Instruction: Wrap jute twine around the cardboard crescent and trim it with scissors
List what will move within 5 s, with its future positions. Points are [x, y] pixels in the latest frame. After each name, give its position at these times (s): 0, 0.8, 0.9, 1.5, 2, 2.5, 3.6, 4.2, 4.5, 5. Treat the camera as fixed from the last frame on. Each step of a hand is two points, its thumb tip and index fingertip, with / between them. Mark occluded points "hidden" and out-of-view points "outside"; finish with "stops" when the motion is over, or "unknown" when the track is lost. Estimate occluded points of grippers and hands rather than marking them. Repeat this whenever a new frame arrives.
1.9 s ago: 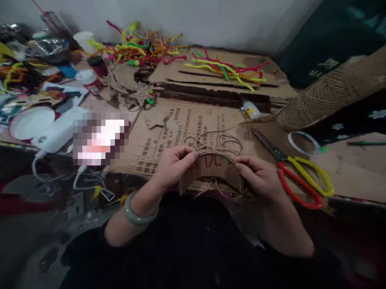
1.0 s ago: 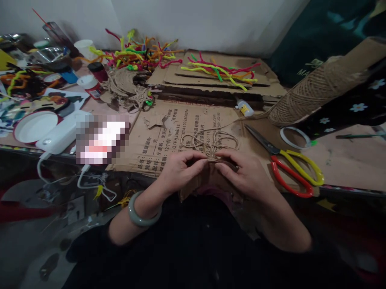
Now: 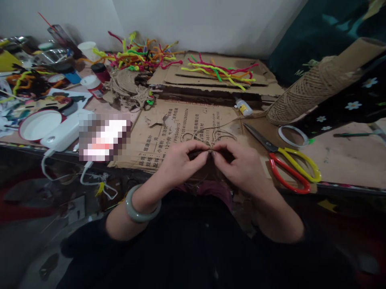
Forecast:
cardboard crescent: [210, 163] [210, 123] [208, 124] [210, 124] [212, 120] [211, 120] [208, 122] stops
loose jute twine: [211, 138] [217, 161] [216, 160] [217, 159] stops
small glue bottle: [244, 107] [244, 107] [244, 107] [244, 107] [244, 107] [244, 107] [244, 107] [243, 106] [246, 111] [245, 99]
left hand: [205, 153]/[210, 152] [208, 113]/[212, 115] [208, 113]/[212, 114] [209, 113]/[213, 115] [208, 109]/[211, 112] [210, 110]/[210, 115] [208, 108]/[206, 116] stops
right hand: [215, 153]/[210, 152] [215, 110]/[212, 112] [214, 111]/[211, 113] [215, 112]/[214, 116] [220, 108]/[218, 112] [218, 109]/[215, 112] [216, 110]/[211, 116] [241, 109]/[248, 111] [249, 115]/[251, 114] [242, 100]/[243, 103]

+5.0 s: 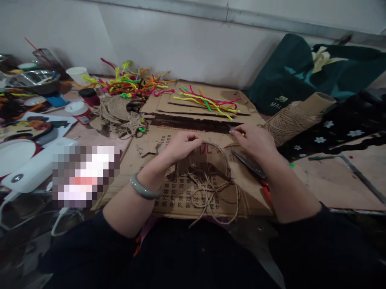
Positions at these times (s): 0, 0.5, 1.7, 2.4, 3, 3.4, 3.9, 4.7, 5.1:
cardboard crescent: [202, 154] [199, 152] [195, 155] [193, 155] [186, 162] [184, 165] [184, 171] [186, 172] [187, 175]
right hand: [231, 131]/[232, 132] [206, 139]/[203, 140] [208, 142]/[205, 142] [208, 141]/[203, 143] [206, 143]/[200, 145] [207, 144]/[201, 144] [206, 147]/[199, 147] [208, 142]/[202, 144] [207, 146]/[201, 146]

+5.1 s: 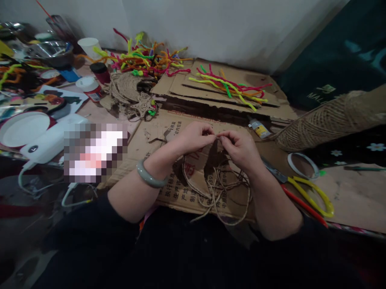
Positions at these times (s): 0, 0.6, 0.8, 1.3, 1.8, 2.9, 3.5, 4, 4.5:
cardboard crescent: [194, 167] [194, 167] [195, 166] [196, 167] [198, 169] [201, 174] [201, 168] [205, 173] [203, 173]
loose jute twine: [222, 186] [223, 185] [225, 182] [227, 177] [229, 175] [230, 176] [231, 174] [233, 177] [234, 182]
scissors with red and yellow handles: [283, 178] [283, 178] [283, 178] [283, 178] [283, 178] [283, 178] [281, 177] [280, 177] [332, 194]
left hand: [214, 137]/[214, 141] [212, 136]/[212, 142] [210, 133]/[211, 138] [211, 134]/[210, 140] [216, 134]/[213, 140] [222, 133]/[218, 141] [222, 128]/[219, 135] [223, 142]/[225, 141] [231, 144]/[230, 145]
right hand: [222, 138]/[214, 137] [222, 135]/[217, 135] [223, 132]/[219, 134] [224, 130]/[221, 135] [225, 127]/[225, 138] [222, 134]/[220, 135] [280, 184]/[279, 179] [287, 192]/[287, 180] [306, 205]/[304, 187]

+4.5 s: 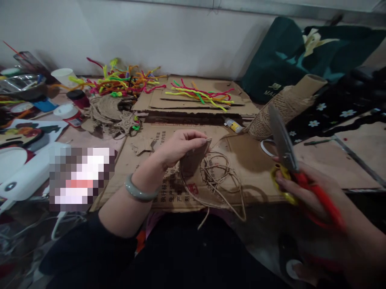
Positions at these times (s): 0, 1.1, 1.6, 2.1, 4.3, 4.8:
cardboard crescent: [191, 171] [190, 184] stops
loose jute twine: [217, 173] [217, 183] stops
scissors with red and yellow handles: [289, 165] [283, 175] [285, 175] [286, 168] hidden hidden
left hand: [208, 141]/[208, 143] [214, 157]/[215, 160] stops
right hand: [275, 178]/[273, 165] [284, 196]/[269, 167] [286, 194]/[271, 167] [284, 186]/[273, 160] unknown

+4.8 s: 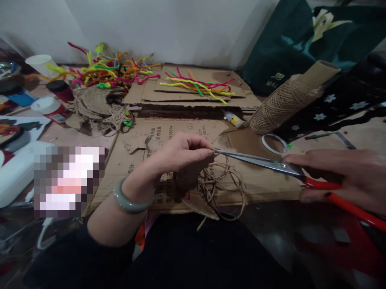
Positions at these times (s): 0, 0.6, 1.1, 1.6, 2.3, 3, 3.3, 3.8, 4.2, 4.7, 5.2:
cardboard crescent: [188, 185] [189, 183] [189, 181] [191, 177] [189, 167] [192, 172] stops
loose jute twine: [217, 183] [218, 180] [217, 178] [223, 180] [217, 170] [217, 168] [216, 166] stops
scissors with red and yellow handles: hidden [273, 161] [265, 162] stops
left hand: [214, 153]/[214, 158] [213, 150]/[216, 148] [212, 148]/[213, 147] [212, 144]/[207, 145] [202, 133]/[199, 135] stops

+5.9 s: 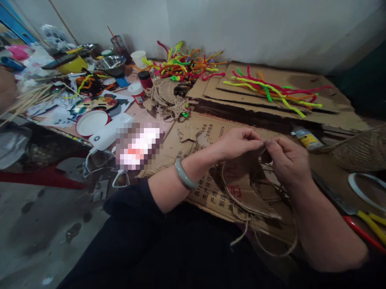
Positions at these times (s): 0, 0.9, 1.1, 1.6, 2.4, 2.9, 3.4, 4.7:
cardboard crescent: [238, 181] [240, 178] [240, 178] [238, 177] [237, 175] stops
right hand: [262, 139]/[263, 153] [271, 138]/[269, 152] [271, 138]/[268, 153] [269, 137]/[268, 151] [267, 136]/[268, 151] [263, 138]/[266, 147] stops

